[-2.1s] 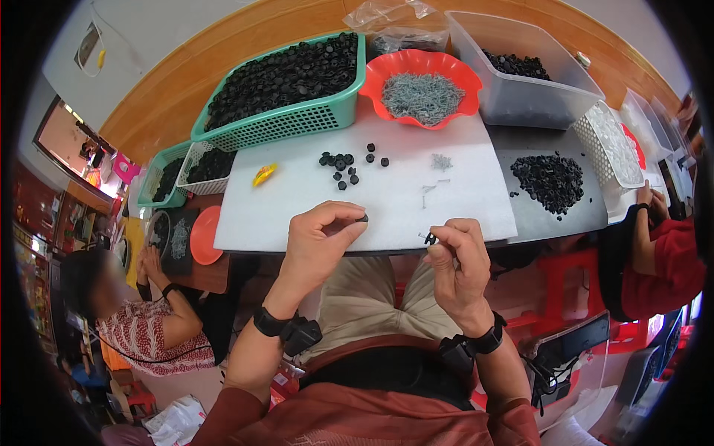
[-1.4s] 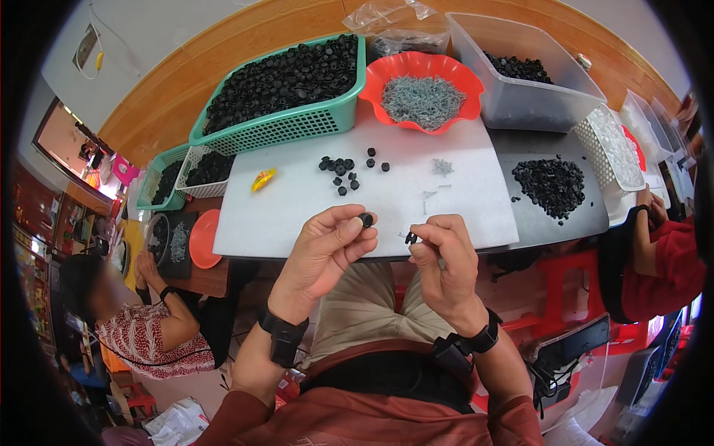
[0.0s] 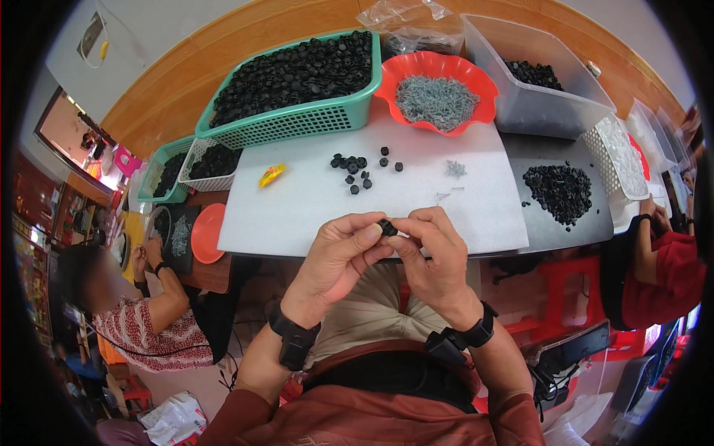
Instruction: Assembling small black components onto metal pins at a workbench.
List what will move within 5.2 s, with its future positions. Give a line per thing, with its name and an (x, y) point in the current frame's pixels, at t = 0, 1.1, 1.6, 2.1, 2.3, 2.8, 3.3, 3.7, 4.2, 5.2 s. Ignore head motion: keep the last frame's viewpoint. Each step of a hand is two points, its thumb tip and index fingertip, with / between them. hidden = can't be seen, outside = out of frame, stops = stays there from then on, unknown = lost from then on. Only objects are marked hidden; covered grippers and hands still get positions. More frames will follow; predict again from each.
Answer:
black round cap: (385, 226) (393, 230) (395, 232) (396, 233) (396, 232) (398, 233) (400, 236) (402, 237) (404, 237) (410, 246)
small black insert with metal pin: (392, 231) (398, 234) (400, 237) (401, 237) (401, 238) (403, 238) (403, 240) (406, 240) (409, 241) hidden
left hand: (369, 229)/(380, 216) (380, 235)/(390, 221) (382, 237)/(392, 223) unknown
right hand: (390, 239)/(394, 220) (397, 239)/(401, 220) (402, 240)/(404, 225) (406, 241)/(405, 226) (408, 240)/(405, 226) (410, 242)/(406, 226) (407, 242)/(408, 228) (405, 243)/(410, 230) (403, 246)/(413, 228) (408, 253)/(408, 239)

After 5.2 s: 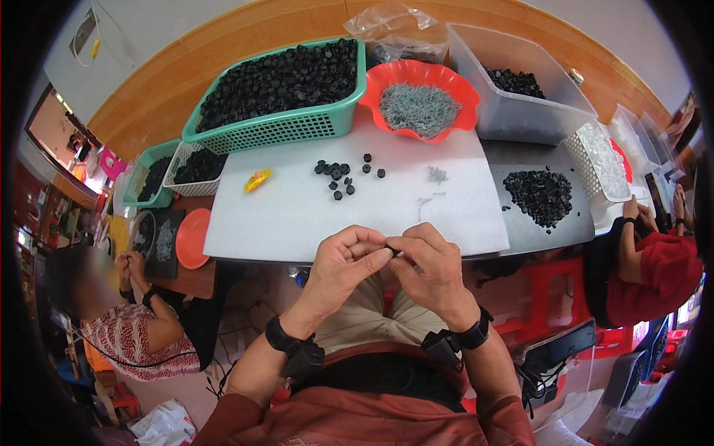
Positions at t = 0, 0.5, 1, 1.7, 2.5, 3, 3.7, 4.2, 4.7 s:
thin metal pin: (419, 212) (419, 212) (419, 212) (419, 212) (419, 212) (419, 212) hidden hidden (407, 236)
left hand: (384, 254)/(386, 241) (386, 255)/(385, 242) (293, 103)/(289, 86) (328, 189)/(326, 171) (352, 201)/(351, 188) (352, 196)/(355, 187) (377, 218)/(379, 208) (379, 221)/(380, 209) (399, 246)/(398, 230)
right hand: (390, 257)/(391, 243) (392, 262)/(392, 242) (405, 260)/(408, 242) (411, 254)/(412, 243) (410, 252)/(410, 242) (414, 253)/(415, 242) (425, 224)/(426, 215) (427, 219)/(429, 214) (411, 236)/(408, 233)

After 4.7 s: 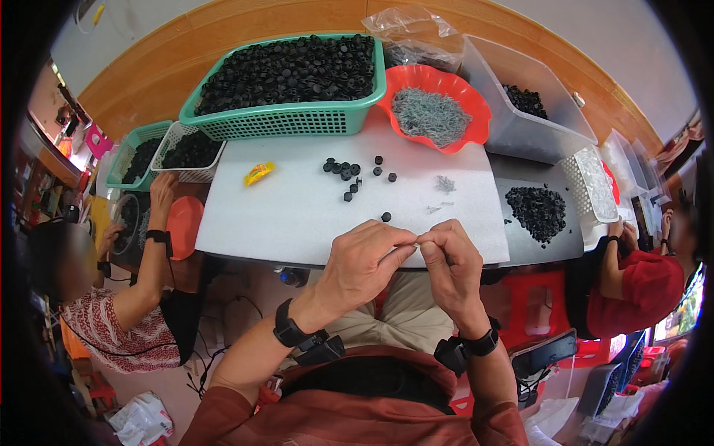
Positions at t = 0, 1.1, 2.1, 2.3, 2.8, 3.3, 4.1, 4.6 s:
small black insert: (386, 216) hidden (411, 239) (414, 244) (422, 245) (426, 249) (427, 249) (433, 246)
thin metal pin: (417, 243) (418, 243) (416, 244) (415, 246) hidden hidden (435, 252) hidden
left hand: (409, 253)/(410, 238) (385, 228)/(390, 213) (399, 241)/(407, 232) (403, 247)/(410, 236) (407, 248)/(414, 242) (410, 247)/(417, 243) (412, 246)/(420, 233) (416, 243)/(420, 232)
right hand: (421, 244)/(418, 240) (418, 252)/(423, 246) (416, 250)/(420, 245) (414, 251)/(419, 246) (422, 252)/(428, 234) (414, 258)/(426, 234) (424, 257)/(432, 236) (424, 252)/(436, 237)

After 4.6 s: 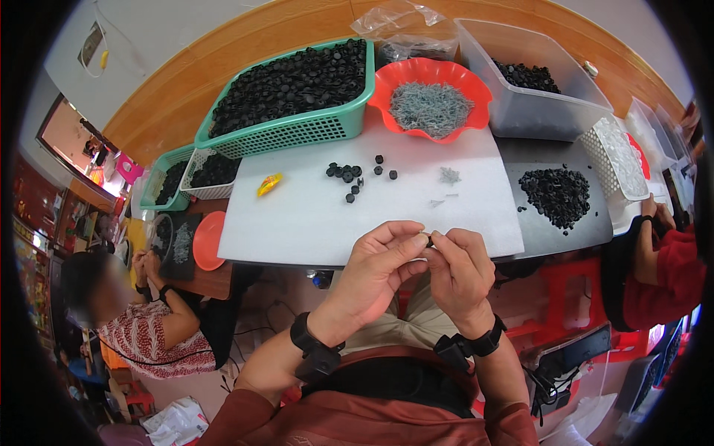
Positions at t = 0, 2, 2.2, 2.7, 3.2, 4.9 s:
small black insert: (430, 241) (444, 234) (444, 230) (444, 230) (443, 229) hidden
black round cap: hidden (347, 181) (366, 184) hidden hidden hidden
left hand: (415, 238)/(420, 227) (356, 179)/(360, 168) (366, 190)/(368, 178) (371, 200)/(381, 190) stops
right hand: (426, 247)/(434, 231) (439, 241)/(447, 228) stops

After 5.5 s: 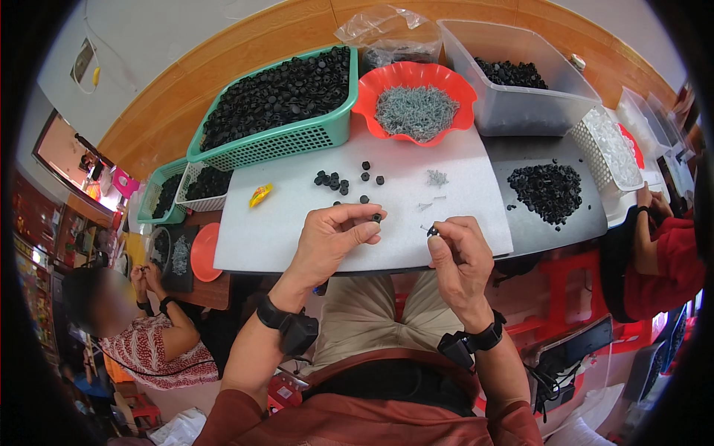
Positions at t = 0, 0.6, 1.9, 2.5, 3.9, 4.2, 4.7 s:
small black insert: (432, 231) (423, 235) (381, 229) (383, 230) (387, 233) stops
black round cap: (377, 217) (371, 220) (374, 225) (377, 227) (382, 229) stops
left hand: (375, 228)/(380, 211) (359, 222)/(371, 207) (357, 225)/(370, 215) (361, 227)/(374, 219) (369, 231)/(378, 223) stops
right hand: (429, 239)/(434, 228) (421, 244)/(427, 229) (381, 239)/(384, 221) (381, 240)/(386, 223) (387, 240)/(391, 226) stops

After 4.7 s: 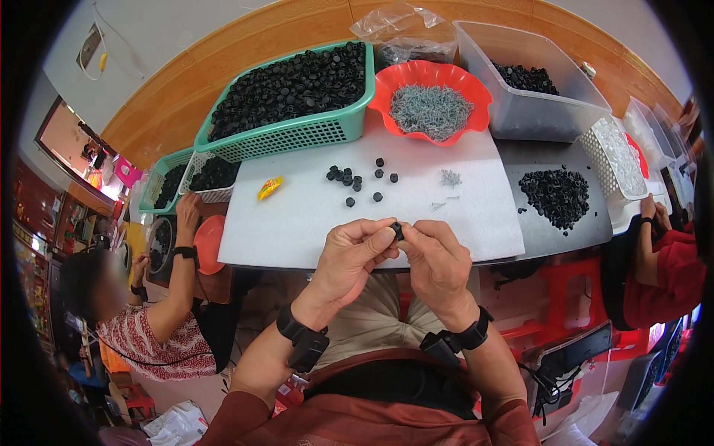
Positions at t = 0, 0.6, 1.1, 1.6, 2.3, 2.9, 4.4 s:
black round cap: (396, 230) (398, 233) (401, 235) (405, 234) stops

